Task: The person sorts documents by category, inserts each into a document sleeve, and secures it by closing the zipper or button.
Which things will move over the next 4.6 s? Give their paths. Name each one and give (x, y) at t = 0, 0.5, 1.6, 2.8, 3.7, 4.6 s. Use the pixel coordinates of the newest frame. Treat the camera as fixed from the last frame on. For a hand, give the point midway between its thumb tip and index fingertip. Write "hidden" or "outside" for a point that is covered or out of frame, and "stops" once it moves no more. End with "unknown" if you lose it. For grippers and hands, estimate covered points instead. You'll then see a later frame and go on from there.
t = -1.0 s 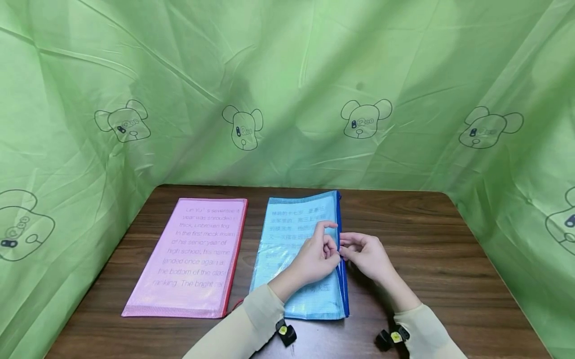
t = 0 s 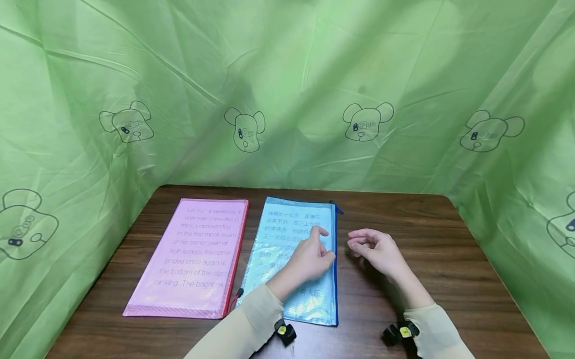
left hand: (329, 245) (323, 215) (327, 203) (330, 201) (323, 190) (309, 177)
right hand: (350, 242) (354, 223) (335, 206) (337, 205) (334, 215) (342, 248)

